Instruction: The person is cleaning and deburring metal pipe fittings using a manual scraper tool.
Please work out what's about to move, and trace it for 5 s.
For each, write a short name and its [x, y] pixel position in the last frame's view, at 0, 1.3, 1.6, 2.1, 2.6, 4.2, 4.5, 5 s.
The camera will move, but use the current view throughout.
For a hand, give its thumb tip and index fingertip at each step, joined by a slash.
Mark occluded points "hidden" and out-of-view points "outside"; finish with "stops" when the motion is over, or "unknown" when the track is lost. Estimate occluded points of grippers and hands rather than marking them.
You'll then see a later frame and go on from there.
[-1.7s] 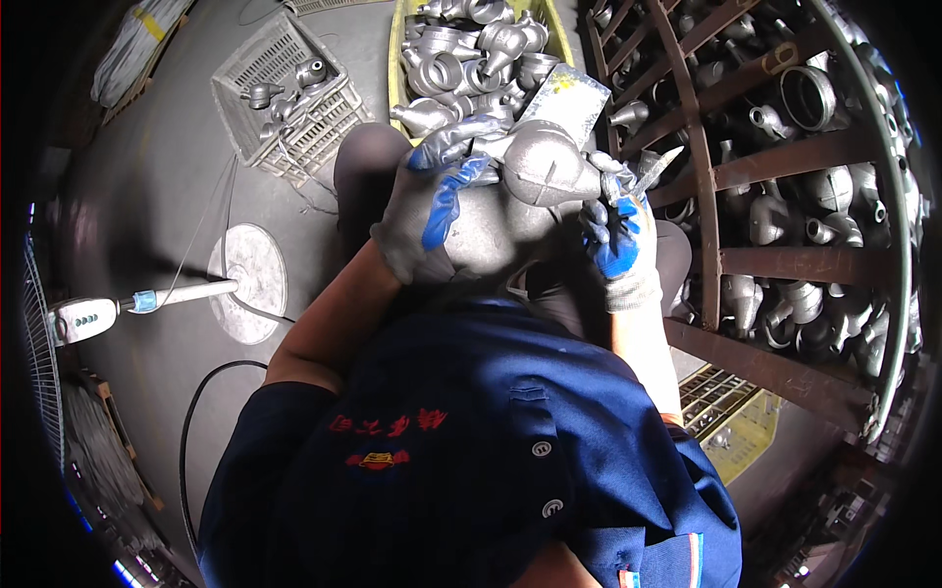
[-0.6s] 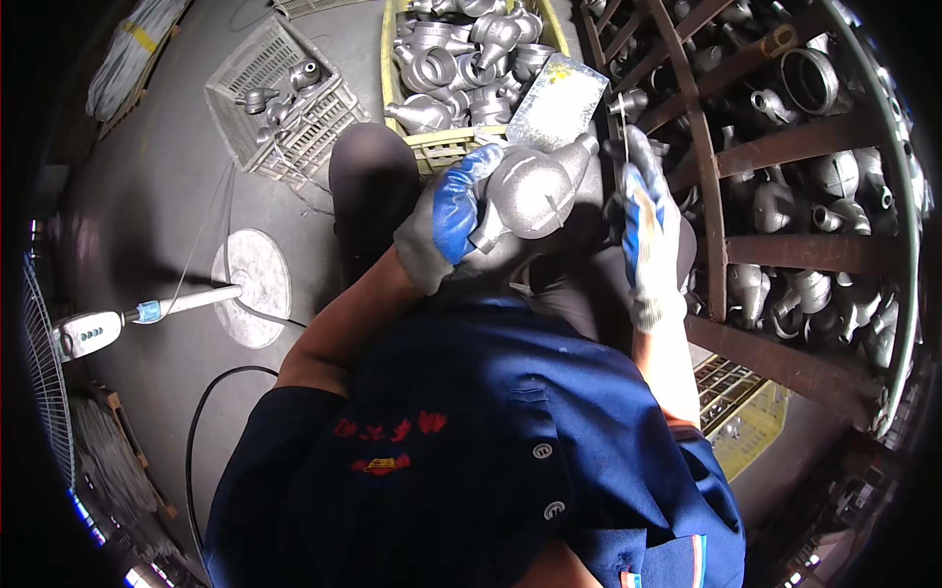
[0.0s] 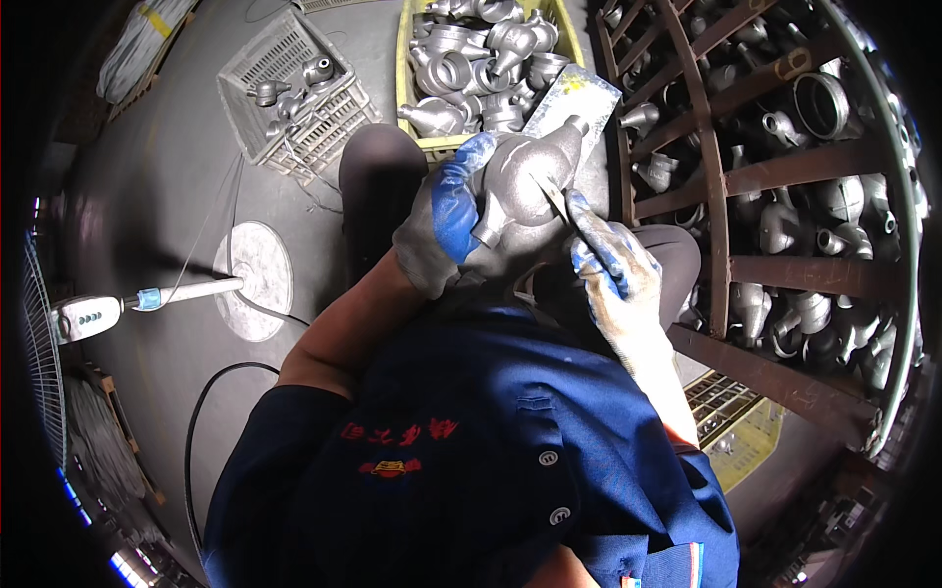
flat metal scraper blade: [555, 198] [554, 208] [559, 206] [525, 217] [565, 220] [609, 137] [604, 118] [604, 113]
left hand: [495, 174]/[524, 146] [518, 199]/[517, 147] [523, 213]/[517, 148] [508, 176]/[534, 162] [508, 159]/[553, 155] [513, 205]/[529, 179] [510, 197]/[527, 185] [516, 197]/[527, 182]
right hand: [580, 258]/[578, 221] [582, 253]/[577, 233] [584, 256]/[574, 226] [544, 256]/[553, 205] [581, 249]/[572, 213] [608, 168]/[610, 144] [615, 131]/[611, 120] [613, 128]/[608, 113]

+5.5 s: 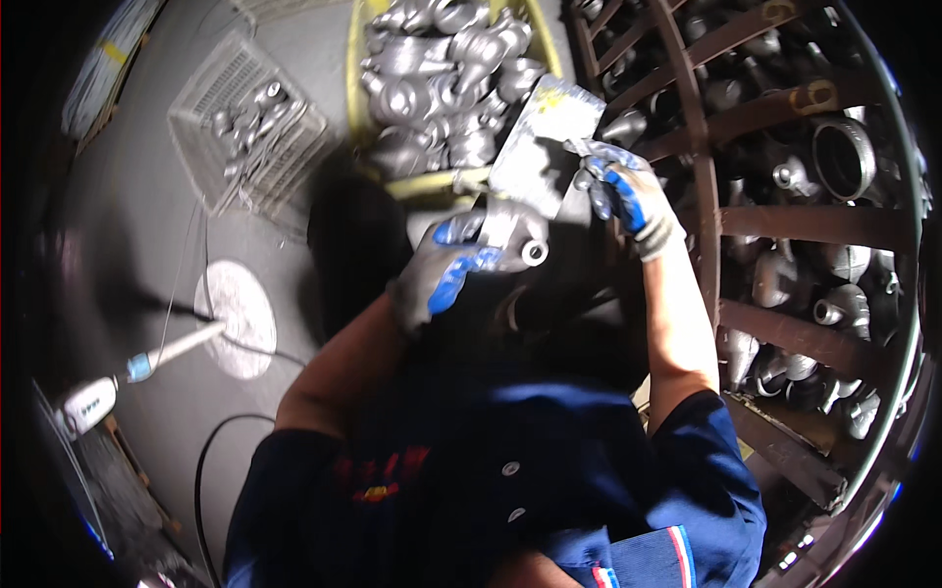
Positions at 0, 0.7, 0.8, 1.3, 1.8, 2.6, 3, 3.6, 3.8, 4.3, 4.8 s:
flat metal scraper blade: [574, 148] [614, 248] [624, 245] [636, 231] [636, 231] [634, 236] [640, 249] [628, 247] [635, 264] [588, 274] [621, 253]
silver cast metal pipe fitting: [511, 237] [528, 331] [529, 326] [517, 278] [519, 266] [513, 267] [503, 260] [494, 269] [486, 275] [495, 245] [519, 227]
left hand: [497, 255]/[515, 228] [485, 311]/[521, 280] [498, 306]/[526, 263] [471, 225]/[536, 222] [520, 288]/[500, 210] [507, 294]/[487, 213] [490, 263]/[481, 202] [444, 237]/[506, 207] [441, 260]/[494, 206] [472, 252]/[443, 171] [417, 238]/[413, 158]
right hand: [599, 165]/[580, 153] [575, 309]/[564, 283] [581, 307]/[571, 276] [579, 289]/[567, 253] [578, 284]/[565, 241] [566, 283]/[562, 243] [573, 285]/[576, 240] [589, 292]/[587, 239] [582, 300]/[576, 258] [522, 302]/[527, 263] [569, 278]/[564, 259]

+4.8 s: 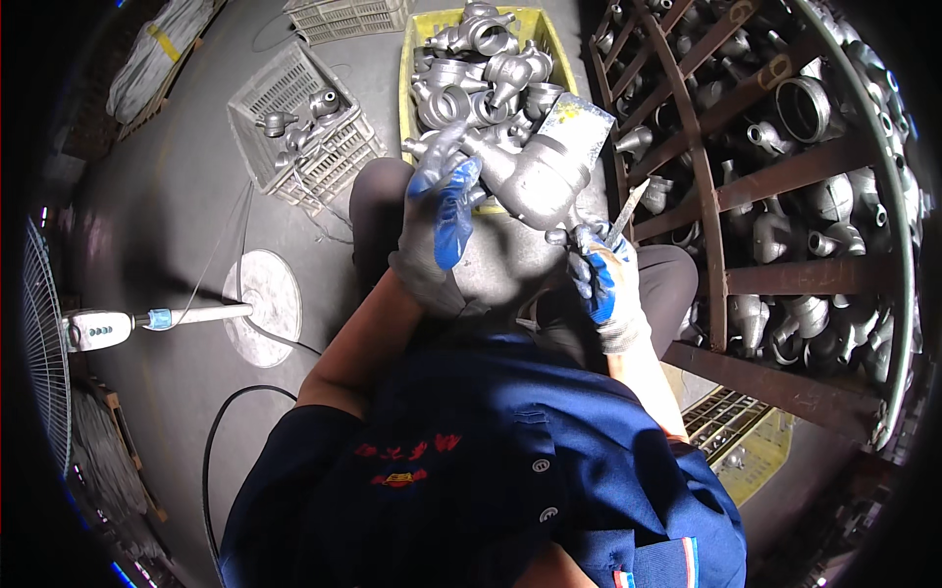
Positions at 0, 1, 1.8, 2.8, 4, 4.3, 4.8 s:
flat metal scraper blade: [627, 213] [642, 201] [639, 179] [598, 207] [589, 192] [626, 193] [647, 176]
silver cast metal pipe fitting: [540, 182] [574, 205] [549, 223] [500, 166] [523, 149] [540, 156] [551, 153]
left hand: [460, 170]/[458, 126] [508, 219]/[519, 163] [558, 258]/[548, 190] [488, 159]/[522, 144] [476, 122]/[520, 104] [499, 136]/[512, 114] [482, 130]/[504, 116]
right hand: [584, 235]/[579, 222] [620, 233]/[611, 204] [608, 200]/[593, 182] [580, 242]/[559, 222] [557, 237]/[540, 226] [572, 230]/[579, 196] [601, 204]/[598, 197]

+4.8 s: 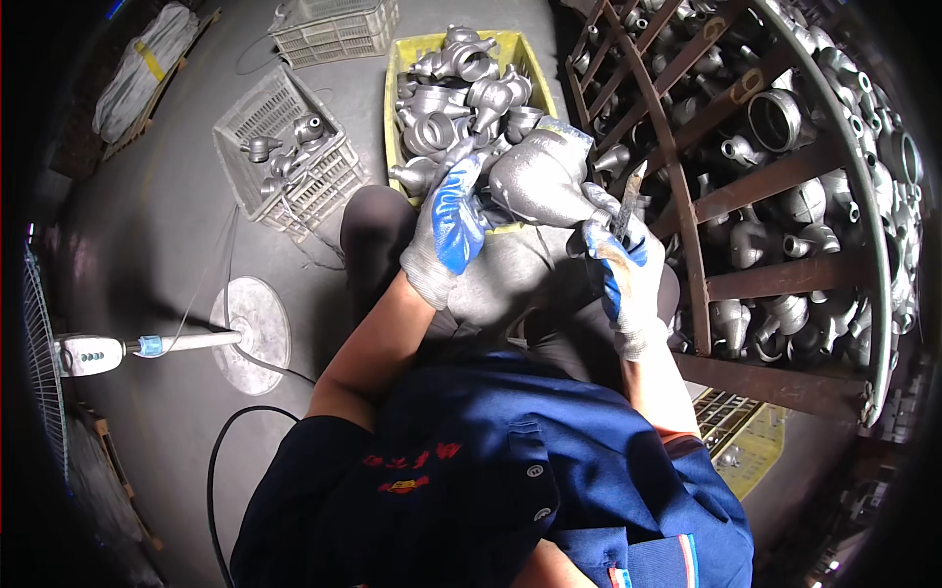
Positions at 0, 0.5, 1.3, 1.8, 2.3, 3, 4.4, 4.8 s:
flat metal scraper blade: [630, 197] hidden hidden hidden [864, 206] [598, 250] [673, 187] [654, 185]
silver cast metal pipe fitting: [490, 97] [490, 97] [490, 97] [490, 97] [490, 97] [493, 109] [553, 238] [528, 220]
left hand: [472, 158]/[493, 144] [469, 173]/[502, 160] [442, 183]/[464, 187] [459, 180]/[477, 187] [455, 100]/[452, 95] [498, 107]/[492, 102] [493, 167]/[528, 150] [548, 216]/[563, 189]
right hand: [588, 225]/[585, 219] [580, 198]/[584, 133] unknown

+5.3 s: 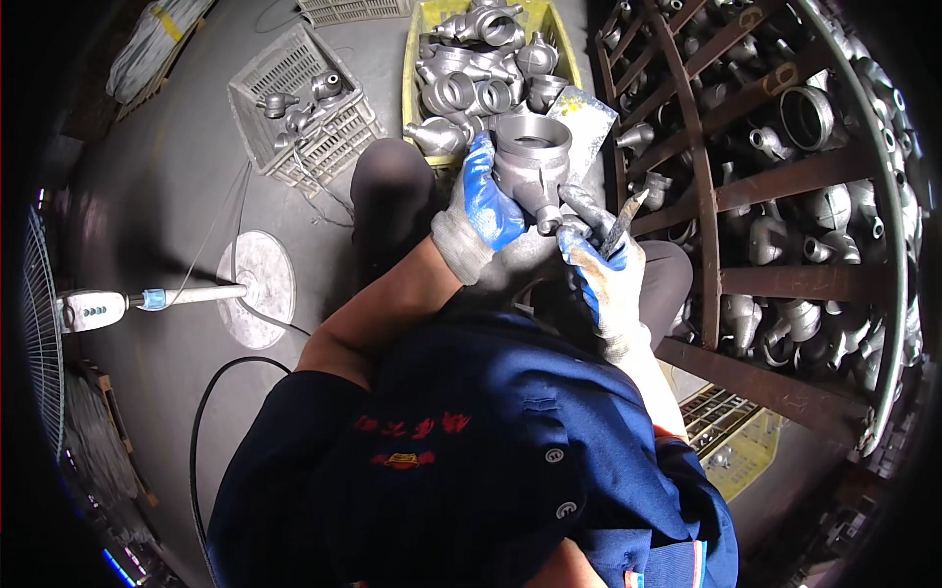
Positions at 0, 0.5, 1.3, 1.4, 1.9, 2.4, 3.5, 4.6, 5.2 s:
flat metal scraper blade: [624, 220] [622, 215] [657, 205] [658, 206] [678, 189] [649, 159] [560, 219] [576, 191] [595, 175]
silver cast metal pipe fitting: [531, 162] [534, 163] [541, 158] [546, 159] [569, 178] [547, 215] [523, 182] [524, 184] [552, 188]
left hand: [487, 128]/[542, 126] [498, 115]/[551, 117] [483, 120]/[502, 107] [491, 120]/[507, 110] [505, 141]/[515, 117] [537, 192]/[553, 195] [487, 154]/[523, 143] [505, 176]/[521, 158] [533, 204]/[541, 170]
right hand: [565, 239]/[572, 199] [549, 234]/[568, 186] [608, 218]/[597, 197] [613, 216]/[601, 200] [636, 207]/[627, 196] [624, 191]/[613, 172] [592, 264]/[588, 236] [601, 248]/[600, 207] [568, 200]/[586, 166]

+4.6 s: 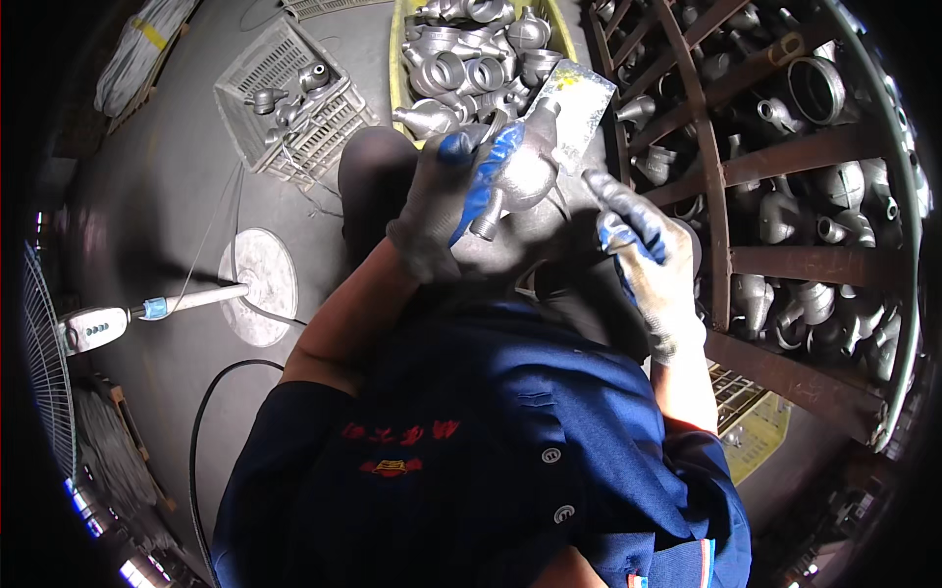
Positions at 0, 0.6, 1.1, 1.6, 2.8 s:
flat metal scraper blade: [574, 169] [593, 152] [612, 159] [560, 171] [563, 181]
silver cast metal pipe fitting: [518, 165] [549, 167] [535, 141] [523, 129] [523, 134]
left hand: [496, 157]/[513, 137] [528, 186]/[535, 148] [476, 180]/[515, 137] [514, 203]/[532, 162] [516, 196]/[525, 159]
right hand: [603, 230]/[601, 186] [565, 179]/[583, 142] [615, 222]/[620, 171] [588, 233]/[588, 190] [590, 230]/[583, 197]

